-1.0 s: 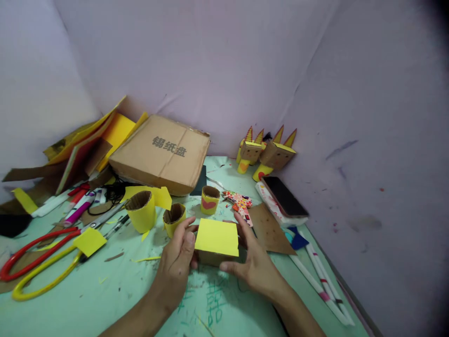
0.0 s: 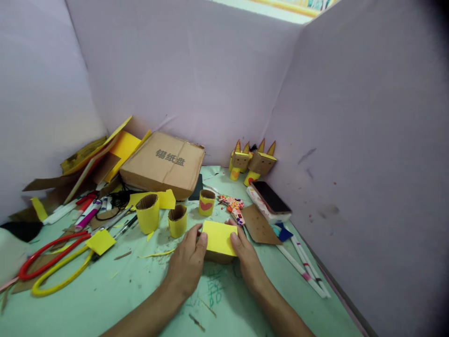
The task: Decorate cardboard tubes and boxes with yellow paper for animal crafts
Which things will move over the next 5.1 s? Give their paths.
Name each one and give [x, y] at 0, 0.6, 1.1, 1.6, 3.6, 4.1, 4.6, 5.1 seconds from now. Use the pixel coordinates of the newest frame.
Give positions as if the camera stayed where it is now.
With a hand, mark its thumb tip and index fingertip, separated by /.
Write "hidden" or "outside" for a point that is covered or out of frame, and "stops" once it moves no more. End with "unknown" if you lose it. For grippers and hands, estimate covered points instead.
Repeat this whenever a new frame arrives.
small cardboard box with yellow top: [219, 242] [222, 237] [233, 225] [210, 229] [236, 237] [237, 246] [244, 240] [236, 253]
red and yellow handled scissors: [79, 242] [79, 242] [79, 242] [79, 242] [65, 248] [128, 247] [187, 247] [185, 251]
left hand: [201, 232]/[202, 221] [220, 247]/[216, 224] [216, 252]/[198, 216] [216, 252]/[207, 217] [53, 252]/[48, 260] unknown
right hand: [232, 231]/[227, 220] [223, 244]/[227, 217] [223, 240]/[241, 219] [222, 258]/[225, 236] [238, 245]/[232, 224] [256, 249]/[241, 239] [249, 227]/[224, 230] [241, 229]/[221, 237]

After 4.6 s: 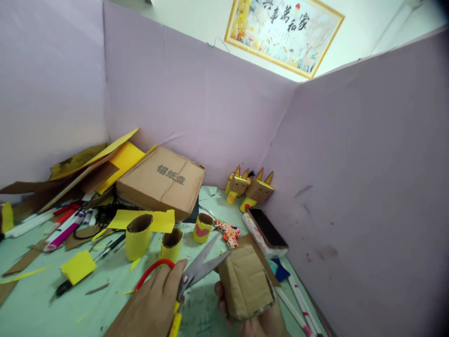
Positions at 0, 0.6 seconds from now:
small cardboard box with yellow top: [246, 282] [235, 298]
right hand: [251, 265]/[223, 265] [242, 267]/[219, 275]

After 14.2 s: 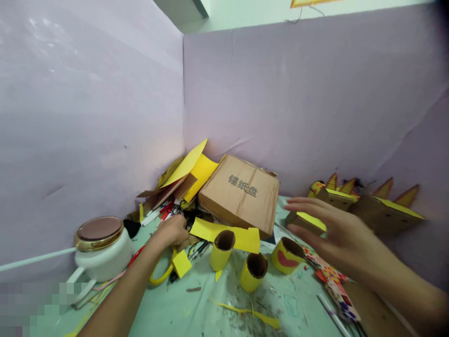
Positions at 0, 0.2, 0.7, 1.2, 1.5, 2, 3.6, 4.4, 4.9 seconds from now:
brown cardboard strip: hidden hidden [166, 229] [226, 185] [274, 238] [361, 315] [327, 336] outside outside
large flat cardboard box with printed characters: [240, 194] [240, 191] [241, 186] [248, 189] stops
tangled black cord: hidden hidden [181, 214] [189, 223] stops
left hand: [189, 232]/[187, 226] [191, 222]/[187, 219] [149, 230]/[140, 239] [209, 203]/[200, 210] [258, 240]/[248, 254] [224, 199]/[219, 198] outside outside outside
right hand: [289, 227]/[280, 212] [233, 217]/[232, 192] [234, 210]/[227, 188] [294, 235]/[285, 224] [293, 233]/[281, 231] [383, 307]/[347, 286] outside outside outside

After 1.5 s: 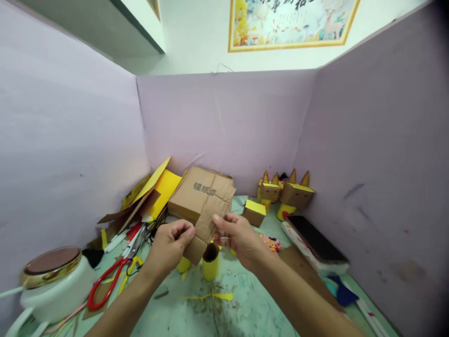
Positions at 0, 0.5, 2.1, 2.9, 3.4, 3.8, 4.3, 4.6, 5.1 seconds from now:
brown cardboard strip: [207, 225] [258, 258] [251, 286] [258, 291] [263, 290] [277, 299] [283, 302] [287, 303] [288, 310]
blue triangular piece: [344, 293] [344, 293] outside outside outside outside outside [268, 330] [269, 332]
left hand: [198, 230]/[193, 243] [167, 204]/[166, 204] [257, 301]/[255, 326] [272, 328]/outside outside/[284, 325] outside/[259, 312] outside [272, 336]/[257, 330] [273, 334]/[256, 329]
right hand: [211, 216]/[212, 219] [263, 248]/[254, 244] [365, 321]/[364, 327] outside/[275, 336] outside/[278, 326] outside/[278, 326] outside/[277, 314] outside/[276, 310] outside/[276, 317]

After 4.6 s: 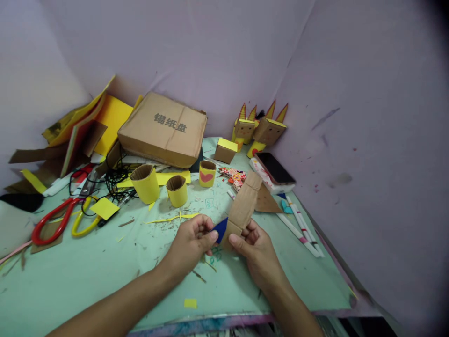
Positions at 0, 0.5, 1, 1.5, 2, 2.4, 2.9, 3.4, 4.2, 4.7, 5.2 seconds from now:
brown cardboard strip: [241, 212] [240, 216] [247, 214] [243, 207] [239, 210] [241, 209] [250, 209] [245, 207] [243, 206] [242, 209] [239, 209]
blue triangular piece: [220, 230] [221, 231] [223, 234] [218, 228] [223, 236] [222, 235] [225, 241] [228, 245] [230, 245] [228, 247] [227, 248]
left hand: [224, 234]/[213, 233] [225, 232]/[212, 232] [228, 235]/[221, 242] [221, 231]/[212, 235] [226, 237]/[213, 237] [226, 236]/[221, 242] [226, 228]/[223, 245] [230, 238]/[225, 249] [237, 250]/[232, 255] [233, 252]/[230, 259] [235, 254]/[229, 258]
right hand: [229, 236]/[231, 218] [232, 241]/[230, 222] [238, 233]/[248, 227] [238, 224]/[252, 214] [236, 226]/[234, 218] [236, 228]/[234, 218] [232, 232]/[229, 232] [233, 232]/[231, 231] [230, 232]/[231, 232] [228, 234]/[228, 231] [226, 235]/[226, 231]

